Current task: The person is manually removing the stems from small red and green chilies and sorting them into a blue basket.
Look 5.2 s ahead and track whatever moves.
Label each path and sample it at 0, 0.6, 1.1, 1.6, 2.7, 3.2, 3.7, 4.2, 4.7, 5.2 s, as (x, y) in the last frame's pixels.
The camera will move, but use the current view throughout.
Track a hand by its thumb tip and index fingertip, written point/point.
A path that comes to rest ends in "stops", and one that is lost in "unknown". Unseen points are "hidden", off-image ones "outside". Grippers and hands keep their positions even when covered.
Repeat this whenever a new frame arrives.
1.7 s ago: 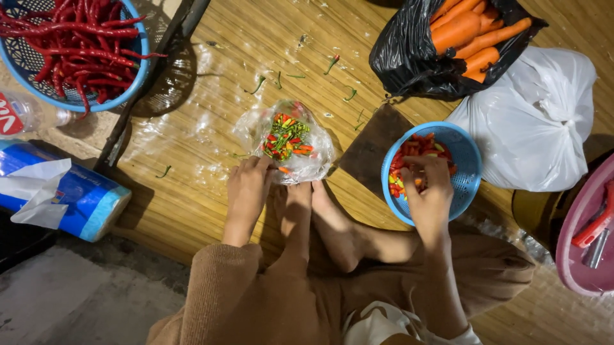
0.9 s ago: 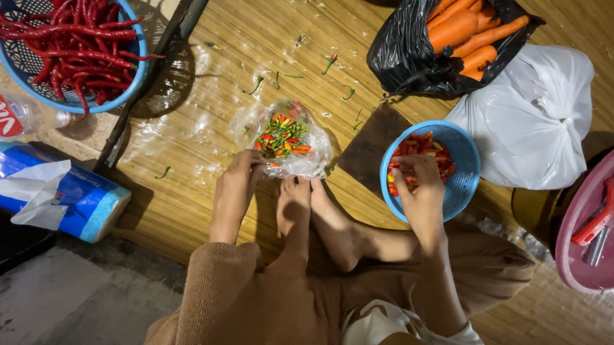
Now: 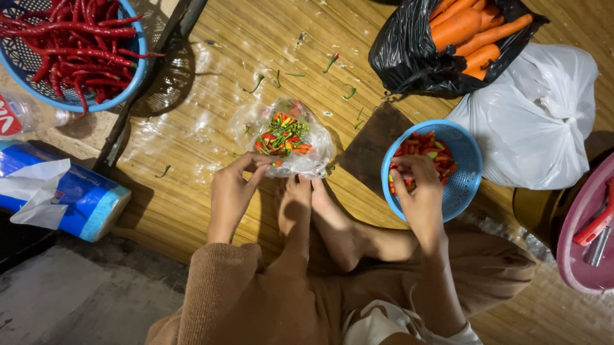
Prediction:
small orange chili: (278, 163) (335, 187) (346, 197) hidden hidden hidden hidden hidden hidden hidden
small red chili: (259, 145) (259, 145) (259, 145) hidden (354, 189) hidden hidden hidden hidden hidden
left hand: (266, 168)/(269, 162) (317, 182)/(321, 172) (329, 199)/(334, 197) (281, 153)/(276, 143) (334, 192)/(337, 189) (291, 166)/(294, 158) (259, 159)/(250, 142) (261, 152)/(259, 143) (259, 152)/(254, 146) (272, 156)/(265, 147)
right hand: (392, 168)/(393, 161) (327, 198)/(327, 179) (343, 200)/(339, 195) (405, 162)/(404, 157) (350, 191)/(343, 184) (399, 164)/(401, 155) (397, 163)/(397, 157) (398, 164)/(396, 157) (405, 164)/(402, 157) (409, 166)/(404, 160)

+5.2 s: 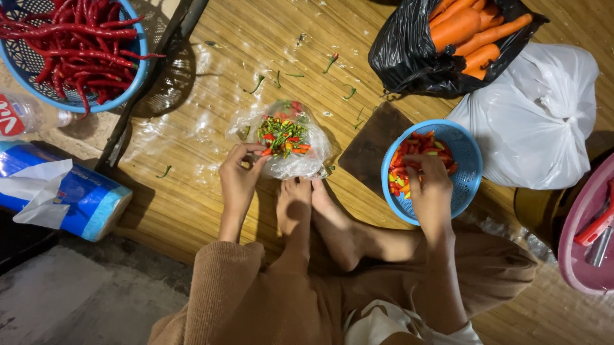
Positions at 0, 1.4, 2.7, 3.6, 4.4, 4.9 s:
small red-orange chili: (266, 151) (347, 191) hidden hidden hidden hidden
plump red chili: (270, 137) (270, 137) hidden (278, 135) (360, 187) (358, 192)
left hand: (272, 157)/(266, 149) (334, 200)/(338, 192) (271, 143)/(277, 134) (273, 139)/(271, 134) (345, 199)/(345, 183) (347, 198)/(351, 195)
right hand: (409, 167)/(404, 161) (343, 197)/(345, 189) (424, 166)/(431, 165) (423, 171)/(426, 163) (354, 193)/(357, 184) (366, 187)/(357, 187)

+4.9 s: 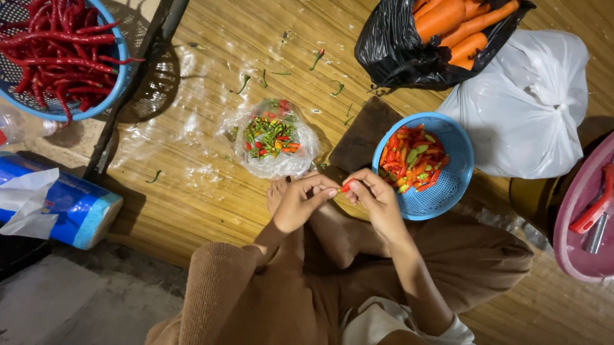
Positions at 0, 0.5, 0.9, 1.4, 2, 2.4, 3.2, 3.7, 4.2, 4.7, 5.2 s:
plump red chili: (346, 187) (351, 175) hidden hidden hidden hidden hidden hidden hidden hidden hidden
short red chili: (248, 146) (248, 146) (248, 146) hidden hidden hidden (338, 189) (340, 189) hidden hidden hidden
small bright red chili: (258, 145) (258, 145) (258, 145) (258, 145) (258, 145) (258, 145) (258, 145) (258, 145) (258, 145) (284, 153) (311, 162)
left hand: (335, 194)/(340, 190) (328, 188)/(328, 179) (292, 160)/(298, 155) (250, 141)/(252, 135) (249, 159)/(239, 158) (253, 156)/(255, 155) (327, 193)/(329, 189) (322, 193)/(323, 189) (242, 158)/(240, 146) (265, 151)/(261, 147) (303, 160)/(301, 150)
right hand: (354, 182)/(345, 182) (359, 174)/(352, 171) (425, 155)/(422, 153) (415, 156)/(411, 157) (419, 157)/(415, 155) (406, 161)/(414, 145) (342, 188)/(337, 185) (339, 191)/(337, 185) (419, 154)/(420, 150) (401, 157)/(402, 151) (347, 175)/(354, 162)

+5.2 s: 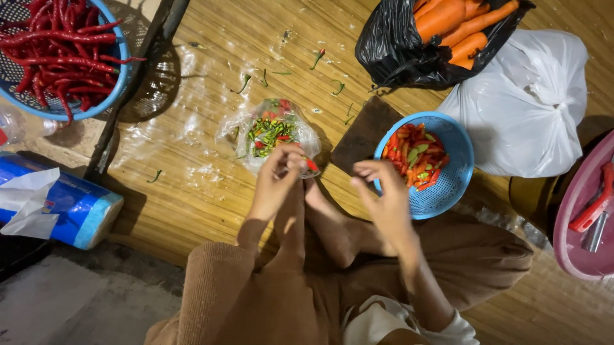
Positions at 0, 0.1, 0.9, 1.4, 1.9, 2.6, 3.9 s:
small bright red chili: (312, 165) (328, 171) (345, 192) hidden hidden hidden hidden
small red chili: (259, 145) (259, 145) (259, 145) (259, 145) (294, 164) (341, 191) hidden
slender red chili: (283, 138) (283, 138) (283, 138) (283, 138) (283, 138) (283, 138) (310, 160)
left hand: (304, 163)/(302, 153) (319, 172)/(317, 165) (336, 197)/(341, 190) (260, 165)/(262, 160) (261, 153)/(255, 141) (336, 194)/(334, 185) (299, 164)/(300, 157)
right hand: (348, 178)/(355, 165) (332, 189)/(339, 171) (353, 191)/(343, 186) (428, 164)/(433, 155) (426, 164)/(421, 157) (335, 198)/(337, 185) (375, 168)/(379, 155)

